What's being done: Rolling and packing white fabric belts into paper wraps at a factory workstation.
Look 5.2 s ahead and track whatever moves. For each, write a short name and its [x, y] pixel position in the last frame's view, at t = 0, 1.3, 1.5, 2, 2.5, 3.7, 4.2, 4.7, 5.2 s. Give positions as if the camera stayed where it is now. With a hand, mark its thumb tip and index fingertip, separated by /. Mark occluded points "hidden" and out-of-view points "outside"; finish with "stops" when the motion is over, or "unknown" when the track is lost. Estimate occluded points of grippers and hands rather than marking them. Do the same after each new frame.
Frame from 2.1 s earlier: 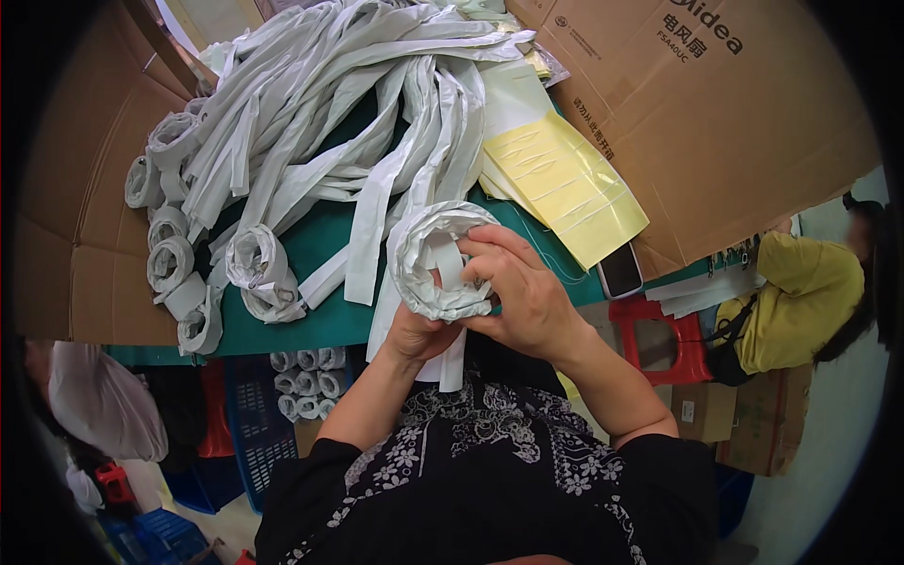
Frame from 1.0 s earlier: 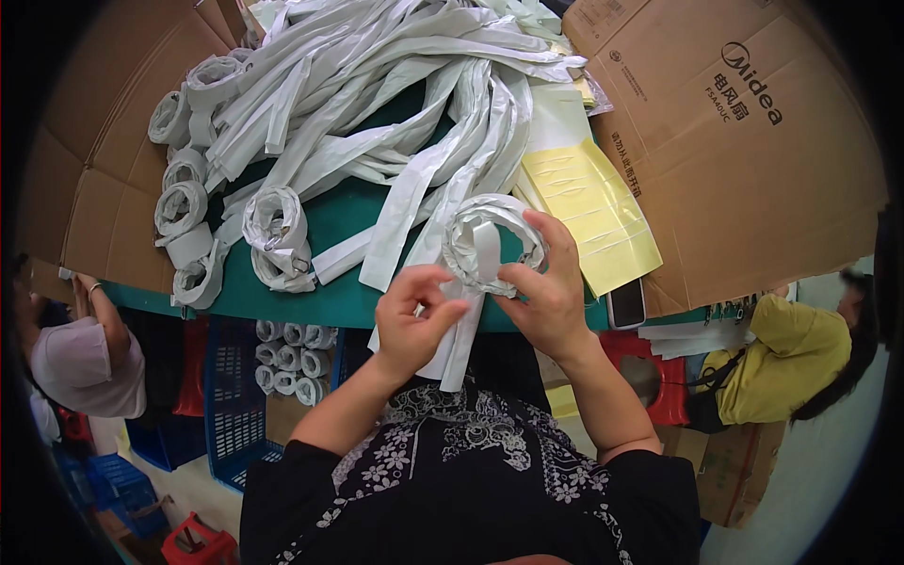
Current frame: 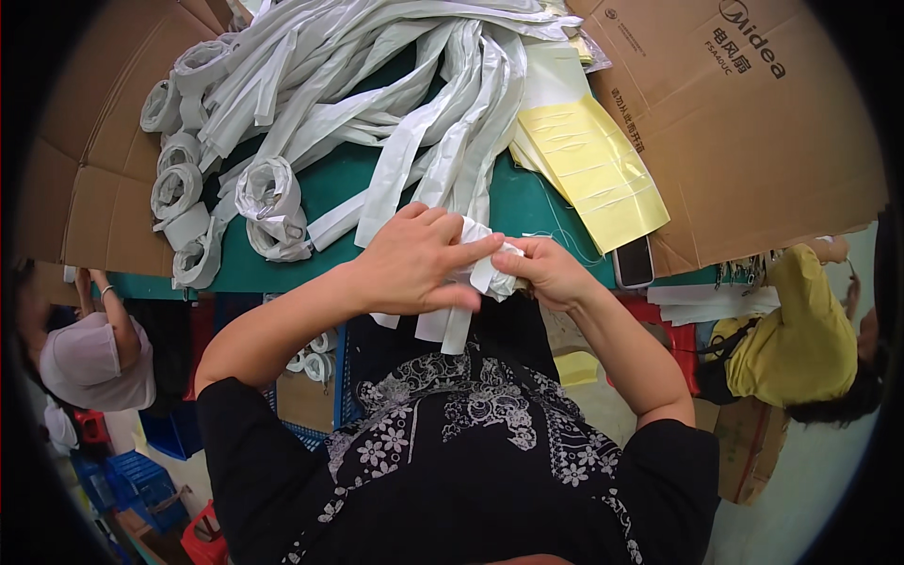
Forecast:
rolled white paper-wrapped belt: [480, 257] [198, 197] [217, 218] stops
white paper-wrapped belt with metal clasp: hidden [447, 172] [447, 172] [446, 154] [493, 154] [470, 153] [475, 151] [485, 141] [264, 70]
left hand: [475, 308]/[504, 241] [224, 215]/[204, 187] [236, 226]/[228, 202] [420, 206]/[416, 188] [448, 234]/[479, 215] [492, 288]/[492, 278] [440, 285]/[439, 288] [437, 332]/[449, 328] [123, 504]/[127, 505]
right hand: [496, 253]/[476, 255] [477, 225]/[485, 199] [485, 199]/[491, 197] [451, 149]/[455, 161] [484, 164]/[480, 161] [455, 163]/[465, 183] [458, 177]/[443, 190] [495, 88]/[473, 85] outside/[391, 9]

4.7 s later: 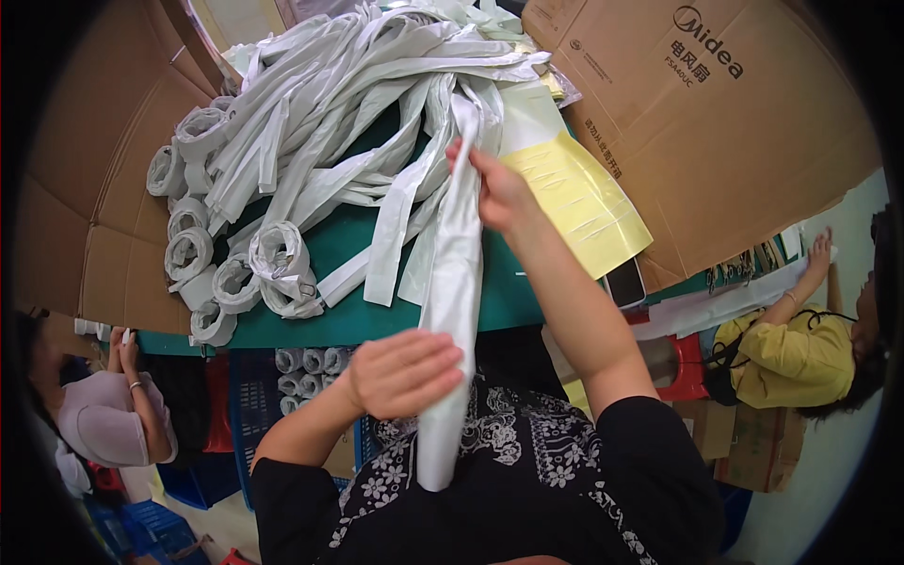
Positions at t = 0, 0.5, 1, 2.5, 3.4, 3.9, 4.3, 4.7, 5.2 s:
white paper-wrapped belt with metal clasp: [460, 212] [275, 178] [402, 103] [432, 208] [453, 179] [464, 146] [466, 106] [465, 145] [492, 193]
left hand: [442, 374]/[452, 369] [159, 539]/[163, 540] [293, 314]/[300, 294] [417, 321]/[416, 318] [397, 300]/[383, 295] [413, 357]/[419, 338] [421, 318]/[425, 310] [463, 262]/[474, 261] [455, 292]/[480, 272]
right hand: [472, 143]/[453, 142] [387, 63]/[370, 76] outside [457, 170]/[431, 182] [469, 127]/[452, 138] [496, 60]/[483, 63] outside [512, 101]/[536, 141] [487, 212]/[470, 218]

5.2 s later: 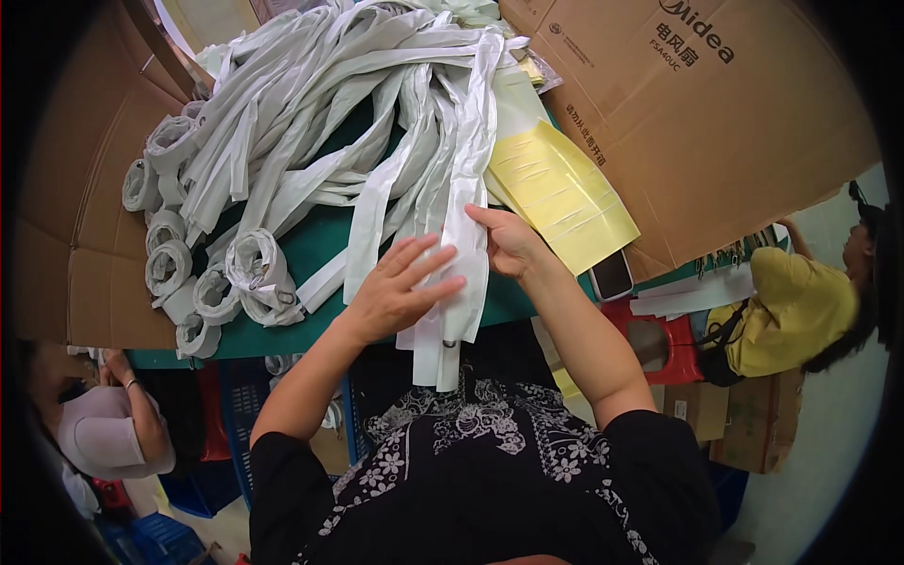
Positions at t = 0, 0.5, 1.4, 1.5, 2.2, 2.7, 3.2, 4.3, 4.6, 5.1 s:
white paper-wrapped belt with metal clasp: [470, 191] [472, 188] [482, 218] [486, 221] [478, 225] [490, 228] [477, 249] [512, 266] [538, 240] [724, 193]
left hand: [437, 292]/[462, 272] [464, 264]/[466, 278] [464, 266]/[472, 251] [473, 277]/[479, 260] [466, 215]/[467, 230] [493, 279]/[490, 258] [485, 212]/[489, 234] [508, 288]/[511, 284] [540, 284]/[524, 271] [569, 271]/[594, 261]
right hand: [468, 206]/[450, 213] [471, 216]/[458, 217] [481, 245]/[467, 246] [486, 245]/[471, 244] [479, 240]/[468, 246] [494, 233]/[472, 208] [483, 241]/[473, 222] [535, 258]/[520, 245] [552, 257]/[534, 251] [741, 235]/[727, 203]

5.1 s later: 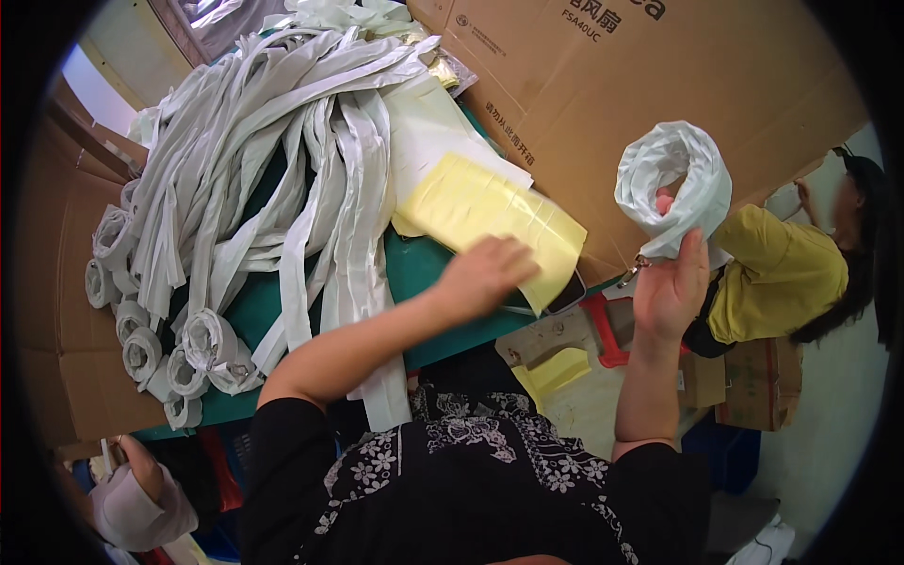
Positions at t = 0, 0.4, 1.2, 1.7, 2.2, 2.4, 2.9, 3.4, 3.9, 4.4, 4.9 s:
white paper-wrapped belt with metal clasp: [672, 186] [555, 172] [549, 128] [480, 161] [464, 171] [436, 207] [405, 266] [401, 286] [367, 306] [346, 369] [351, 360]
yellow glossy backing sheet: [494, 223] [564, 433] hidden hidden hidden hidden hidden hidden hidden hidden hidden
white adhesive paper strip: hidden [488, 225] [512, 189] [511, 219] [407, 365] [380, 423] [395, 329] [386, 340] [334, 381] [316, 406] [333, 418]
left hand: [509, 291]/[535, 276] [549, 439]/[579, 434] [507, 214]/[491, 212] [499, 236]/[495, 232] [411, 377]/[423, 371] [378, 383]/[385, 378] [405, 311]/[401, 325] [391, 328]/[389, 337] [375, 354]/[375, 333] [355, 421]/[360, 342] [370, 398]/[352, 385]
right hand: [698, 236]/[678, 197] [572, 192]/[554, 185] [556, 138]/[542, 136] [480, 165]/[479, 168] [471, 189]/[471, 180] [454, 235]/[460, 218] [431, 294]/[423, 273] [422, 311]/[417, 289] [386, 349]/[385, 319] [375, 409]/[359, 387] [395, 388]/[378, 379]

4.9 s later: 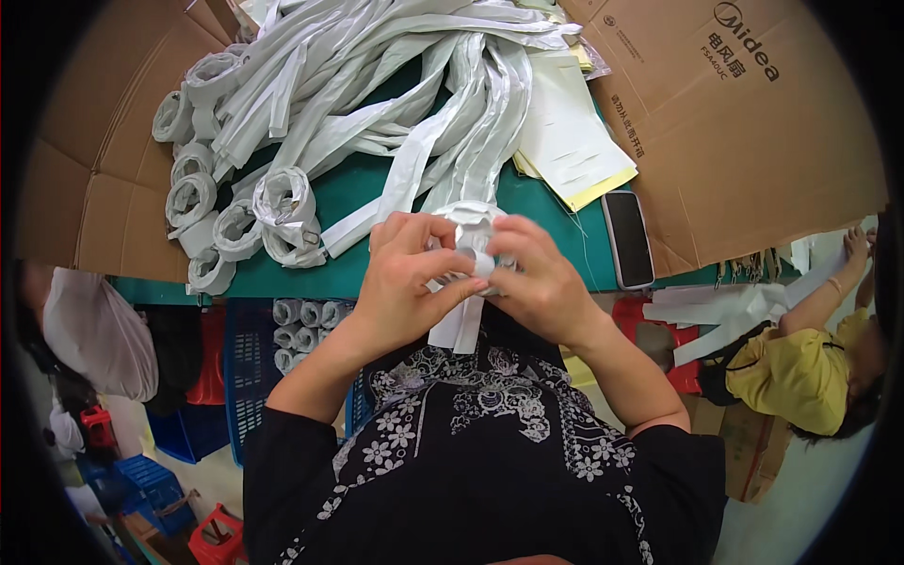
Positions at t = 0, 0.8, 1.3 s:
white paper-wrapped belt with metal clasp: [470, 243] [484, 300] [488, 316]
white adhesive paper strip: [482, 264] [488, 307] [484, 305]
left hand: [476, 286]/[468, 264] [467, 313]/[481, 305] [465, 308]/[477, 302]
right hand: [493, 290]/[490, 270] [496, 292]/[493, 298] [488, 284]/[483, 305]

